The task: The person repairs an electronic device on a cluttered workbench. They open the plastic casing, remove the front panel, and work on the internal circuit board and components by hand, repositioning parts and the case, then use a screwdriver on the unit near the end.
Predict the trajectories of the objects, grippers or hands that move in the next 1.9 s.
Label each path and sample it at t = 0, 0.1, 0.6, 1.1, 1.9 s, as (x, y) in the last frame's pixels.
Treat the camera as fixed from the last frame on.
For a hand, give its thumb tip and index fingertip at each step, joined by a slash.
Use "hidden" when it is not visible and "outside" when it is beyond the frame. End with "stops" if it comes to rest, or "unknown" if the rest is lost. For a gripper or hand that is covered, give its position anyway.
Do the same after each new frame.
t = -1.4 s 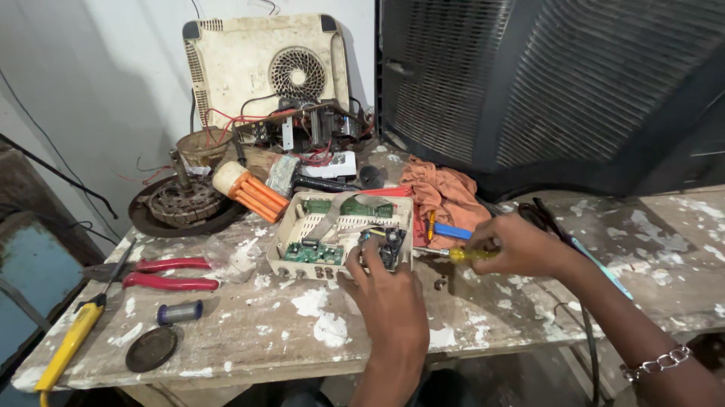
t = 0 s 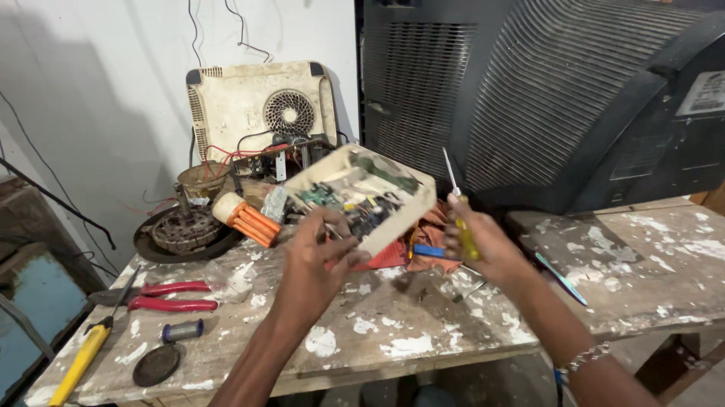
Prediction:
open beige plastic device case with circuit boards: (360, 203) (369, 207) (366, 222) (372, 234) (370, 231)
yellow-handled screwdriver: (460, 210) (450, 218) (432, 235) (408, 256) (410, 245)
left hand: (363, 256)/(356, 236) (364, 270)/(362, 252) (309, 245)/(314, 229) (357, 292)/(347, 250) (353, 262)/(349, 248)
right hand: (457, 202)/(446, 217) (446, 198)/(426, 210) (402, 228)/(412, 228) (362, 249)/(377, 241) (396, 260)/(399, 257)

